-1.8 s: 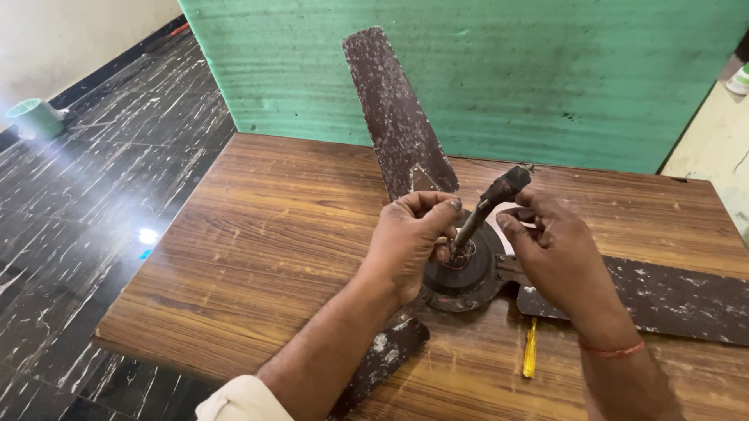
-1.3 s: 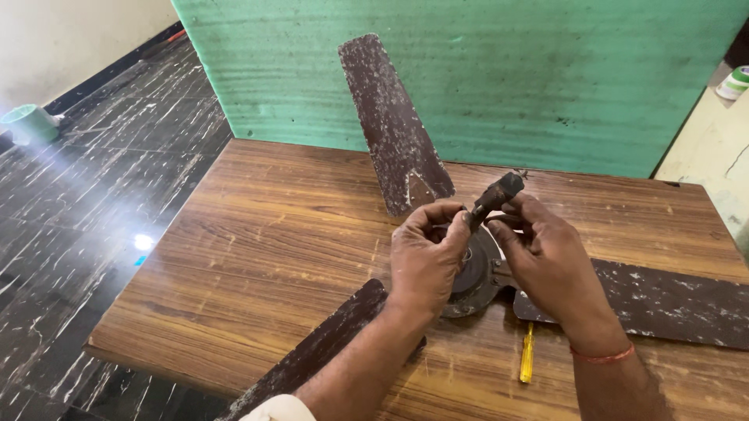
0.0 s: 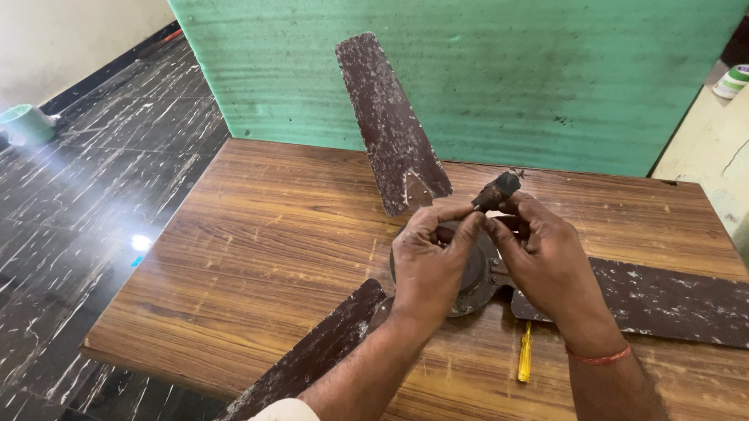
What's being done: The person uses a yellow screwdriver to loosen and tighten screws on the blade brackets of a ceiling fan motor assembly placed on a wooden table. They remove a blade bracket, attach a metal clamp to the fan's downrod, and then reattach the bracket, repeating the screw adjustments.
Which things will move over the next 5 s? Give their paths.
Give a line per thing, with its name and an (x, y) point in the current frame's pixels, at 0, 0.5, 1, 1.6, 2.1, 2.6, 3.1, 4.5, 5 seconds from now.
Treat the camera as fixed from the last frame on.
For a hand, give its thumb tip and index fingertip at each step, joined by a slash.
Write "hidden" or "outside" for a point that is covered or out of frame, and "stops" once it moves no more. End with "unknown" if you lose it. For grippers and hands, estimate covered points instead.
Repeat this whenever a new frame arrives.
brown three-blade ceiling fan: (466, 268) (456, 264) (463, 268) (463, 268) (463, 266) (467, 266) (454, 259) (434, 260) (429, 261)
left hand: (481, 221)/(474, 210) (488, 228)/(470, 198) (477, 219)/(467, 215) (472, 215)/(467, 215) (473, 219)/(468, 209) (479, 219)/(467, 195) (491, 251)/(475, 232) (417, 396)/(397, 326) (414, 368)/(383, 295)
right hand: (487, 223)/(491, 206) (491, 224)/(497, 199) (488, 222)/(490, 205) (489, 221)/(494, 199) (499, 195)/(487, 185) (495, 190)/(490, 187) (493, 188)/(487, 189) (489, 202)/(488, 208) (479, 252)/(480, 245)

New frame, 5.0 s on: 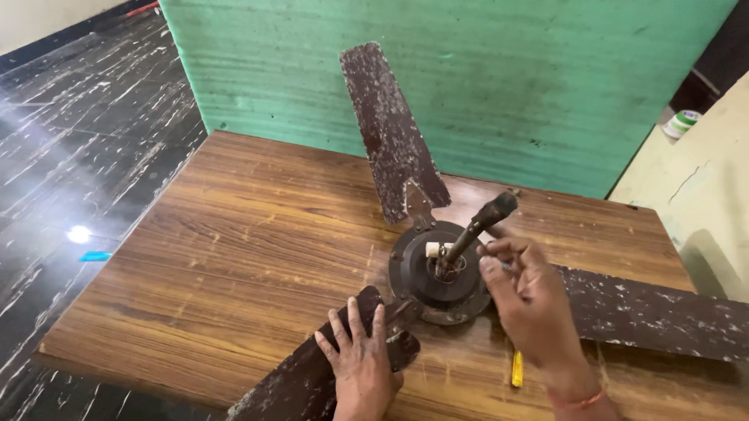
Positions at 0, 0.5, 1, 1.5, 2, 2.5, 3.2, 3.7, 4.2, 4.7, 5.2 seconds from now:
brown three-blade ceiling fan: (441, 271) (441, 271) (441, 271) (440, 271) (436, 264) (440, 267) (434, 261) (425, 261) (429, 264) stops
left hand: (404, 378)/(376, 304) (428, 350)/(427, 348) (406, 348)/(419, 350) (391, 343)/(407, 347) (361, 334)/(381, 344) (366, 337)/(378, 342) (375, 337)/(382, 348) (378, 339)/(381, 343) (380, 338)/(380, 343) (383, 339)/(384, 341) (381, 336)/(389, 342)
right hand: (486, 266)/(486, 260) (464, 265)/(467, 246) (470, 256)/(479, 240) (478, 252)/(490, 208) (478, 248)/(498, 199) (473, 236)/(482, 182) (468, 222)/(472, 169) (441, 197)/(435, 151) (453, 199)/(443, 158) (448, 191)/(446, 165) (455, 195)/(451, 168)

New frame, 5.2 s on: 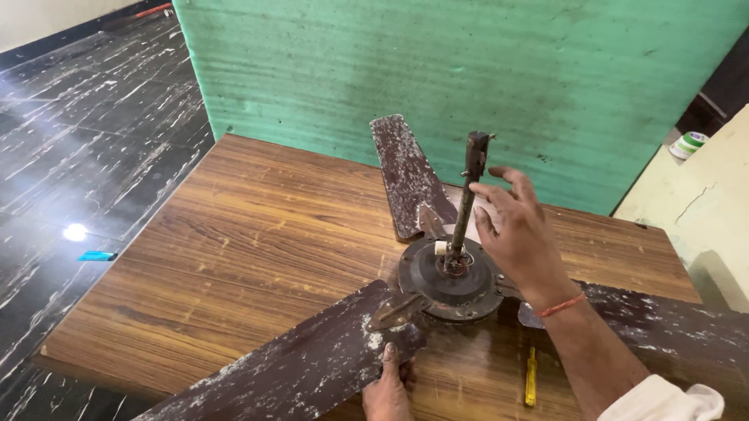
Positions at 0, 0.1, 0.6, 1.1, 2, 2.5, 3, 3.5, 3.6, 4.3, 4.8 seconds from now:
brown three-blade ceiling fan: (452, 275) (452, 275) (452, 273) (451, 273) (454, 274) (455, 275) (457, 278) (453, 282) (455, 282) (466, 285) (469, 287)
left hand: (388, 345)/(396, 351) (389, 344)/(397, 352) (391, 344)/(398, 350) (392, 344)/(398, 347) (397, 342)/(403, 349) (398, 343)/(405, 351) (393, 345)/(405, 357) (372, 347)/(394, 358) (376, 349)/(405, 361) (465, 250)/(449, 234) (475, 240)/(468, 237)
right hand: (475, 209)/(473, 182) (474, 210)/(476, 175) (479, 175)/(469, 166) (475, 175)/(468, 165) (486, 177)/(480, 169) (497, 179)/(493, 167) (505, 188)/(498, 179) (494, 218)/(485, 198) (485, 221)/(487, 207) (482, 242)/(510, 225) (498, 233)/(487, 224)

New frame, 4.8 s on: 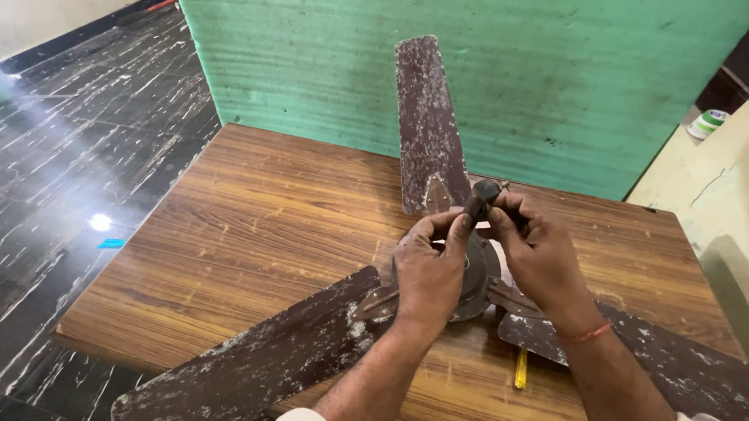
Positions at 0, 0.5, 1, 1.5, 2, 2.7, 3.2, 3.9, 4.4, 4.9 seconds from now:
brown three-blade ceiling fan: (463, 269) (464, 271) (449, 270) (448, 271) (445, 271) (451, 272) (457, 272) (457, 266) stops
yellow screwdriver: (521, 367) (521, 367) (521, 367) (521, 367) (527, 369) (535, 371) (538, 338) (490, 289) stops
left hand: (467, 222)/(462, 219) (469, 222)/(463, 212) (429, 338)/(432, 336) (428, 346)/(414, 333) (440, 357)/(427, 335) (454, 369)/(449, 352) (447, 360)/(449, 338) (453, 362)/(447, 341) (452, 359)/(453, 356) (453, 358)/(453, 355)
right hand: (492, 215)/(481, 205) (492, 209)/(475, 210) (579, 286)/(583, 267) (641, 346)/(648, 325) (602, 408)/(608, 414) (527, 372)/(541, 359) (525, 341)/(535, 351) (486, 292)/(498, 289) (487, 296)/(507, 305) (484, 294)/(501, 301)

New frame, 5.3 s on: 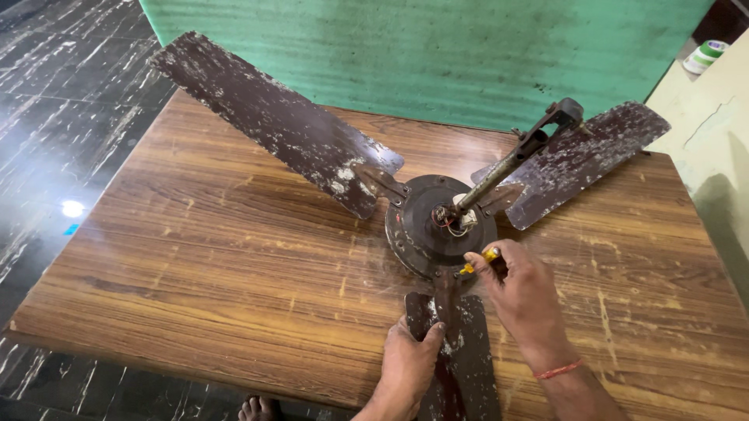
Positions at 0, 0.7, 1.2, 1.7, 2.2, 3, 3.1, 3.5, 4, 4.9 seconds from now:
right hand: (467, 261)/(485, 260) (479, 252)/(487, 219) (475, 254)/(475, 228) (479, 256)/(475, 236) (476, 257)/(474, 242) (483, 247)/(482, 232) (484, 245)/(485, 232) (490, 247)/(501, 255) (481, 270)/(480, 247) (477, 265)/(486, 264)

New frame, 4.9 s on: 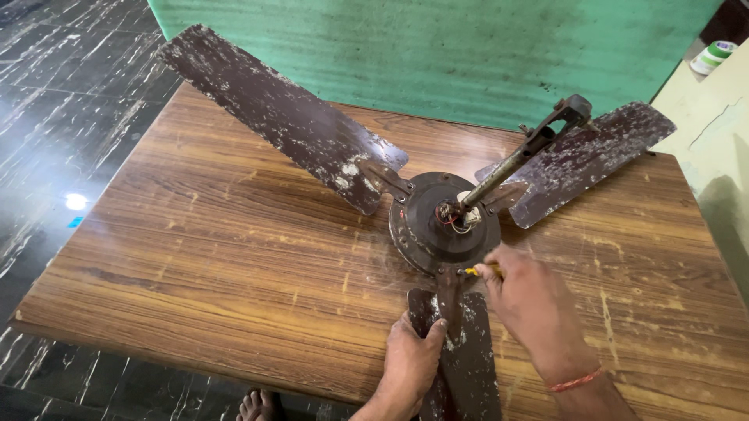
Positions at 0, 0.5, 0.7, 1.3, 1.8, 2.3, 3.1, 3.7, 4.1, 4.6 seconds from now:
yellow screwdriver: (479, 270) (479, 270) (482, 266) (482, 265) (483, 264) (464, 266) stops
right hand: (480, 264)/(489, 263) (492, 262)/(502, 268) (478, 266)/(482, 250) (480, 267)/(489, 256) (485, 270)/(490, 257) (469, 270)/(473, 260) (466, 264)/(485, 277) (462, 266)/(474, 255) (465, 269)/(472, 261) (469, 257)/(484, 266)

